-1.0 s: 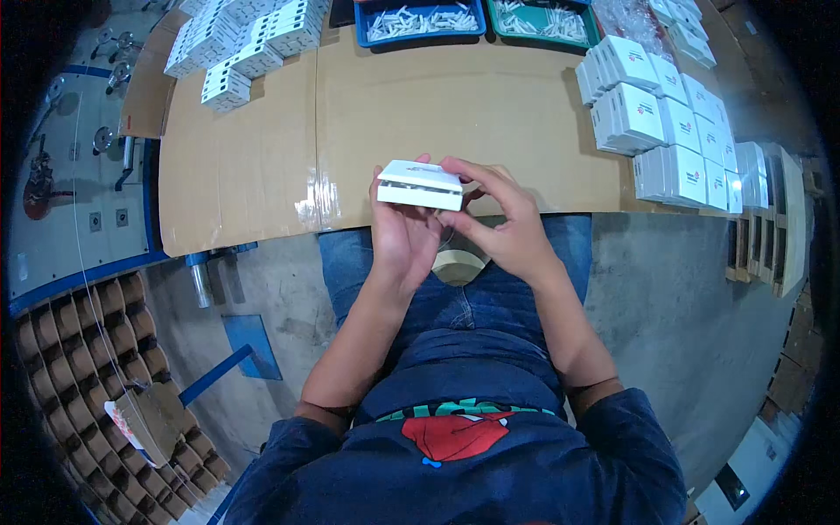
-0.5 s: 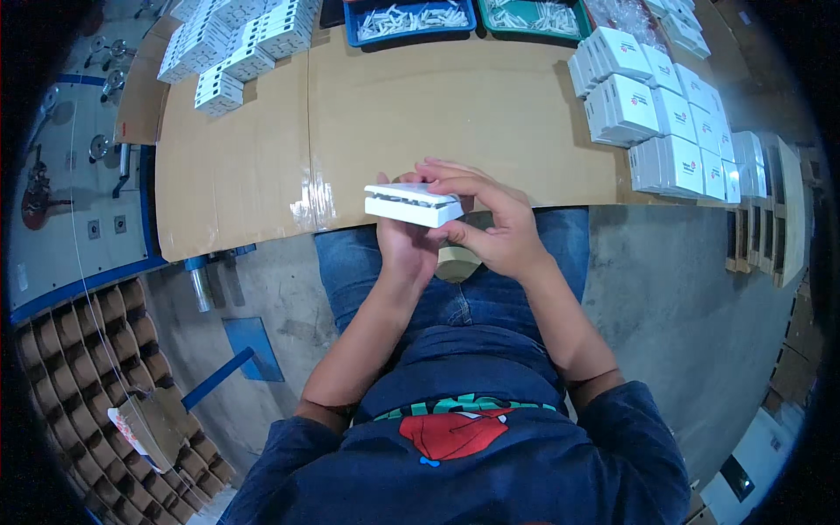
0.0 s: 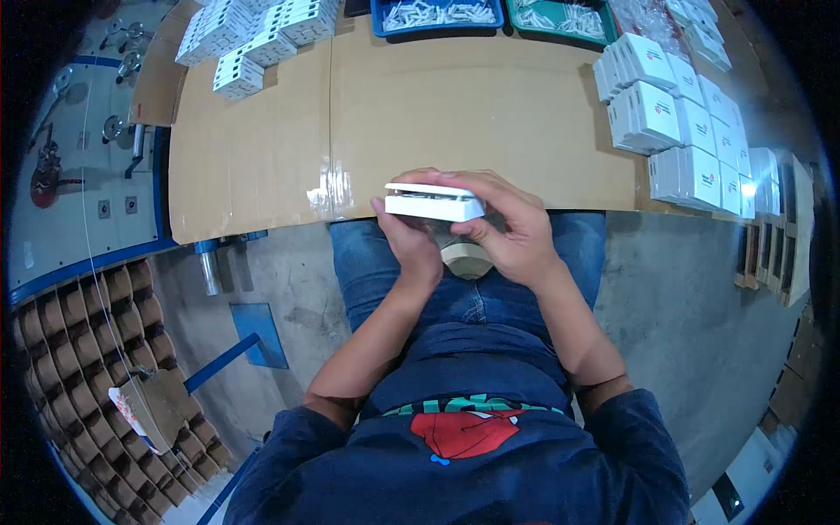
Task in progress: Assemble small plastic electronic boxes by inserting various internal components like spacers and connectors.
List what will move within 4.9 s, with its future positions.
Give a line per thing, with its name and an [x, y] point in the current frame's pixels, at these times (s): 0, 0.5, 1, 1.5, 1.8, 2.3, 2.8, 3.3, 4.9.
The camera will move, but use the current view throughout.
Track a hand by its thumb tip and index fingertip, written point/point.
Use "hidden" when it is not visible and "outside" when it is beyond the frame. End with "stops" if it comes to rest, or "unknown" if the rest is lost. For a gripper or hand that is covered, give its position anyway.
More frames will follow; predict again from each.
white plastic box base with internal components: [432, 207] [442, 234] [443, 236] [440, 221] [451, 209] [447, 203] [461, 210] [473, 189] [446, 205]
white plastic box lid with logo: [430, 189] [443, 216] [441, 219] [441, 203] [453, 198] [451, 191] [468, 190] [482, 186] [459, 186]
left hand: [388, 196]/[427, 174] [450, 219]/[451, 189] [448, 221]/[451, 195] [461, 219]/[449, 177] [436, 192]/[449, 160] [456, 195]/[449, 157] [499, 232]/[415, 135] [429, 185]/[444, 153] [418, 171]/[474, 166]
right hand: [453, 228]/[444, 182] [468, 233]/[450, 207] [464, 225]/[450, 216] [464, 216]/[452, 203] [473, 199]/[461, 189] [480, 188]/[465, 180] [488, 225]/[473, 183] [463, 236]/[459, 170] [465, 233]/[461, 165]

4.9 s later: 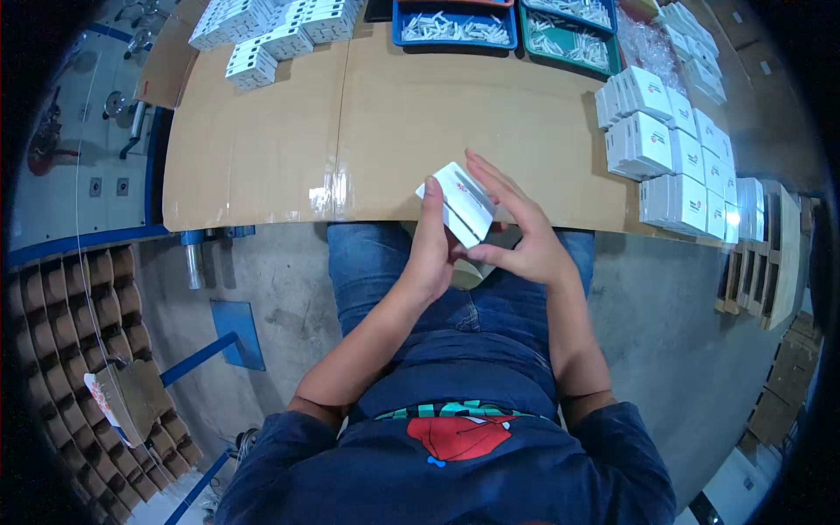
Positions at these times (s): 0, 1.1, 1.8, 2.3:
white plastic box base with internal components: [450, 214] [482, 228] [460, 202] [449, 147]
white plastic box lid with logo: [466, 197] [519, 190] [537, 171] [522, 161]
left hand: [429, 179]/[479, 179] [461, 190]/[494, 183] [470, 221]/[441, 172] [450, 179]/[409, 123]
right hand: [470, 241]/[470, 177] [541, 231]/[482, 166] [558, 163]/[549, 139] [500, 184]/[541, 155]

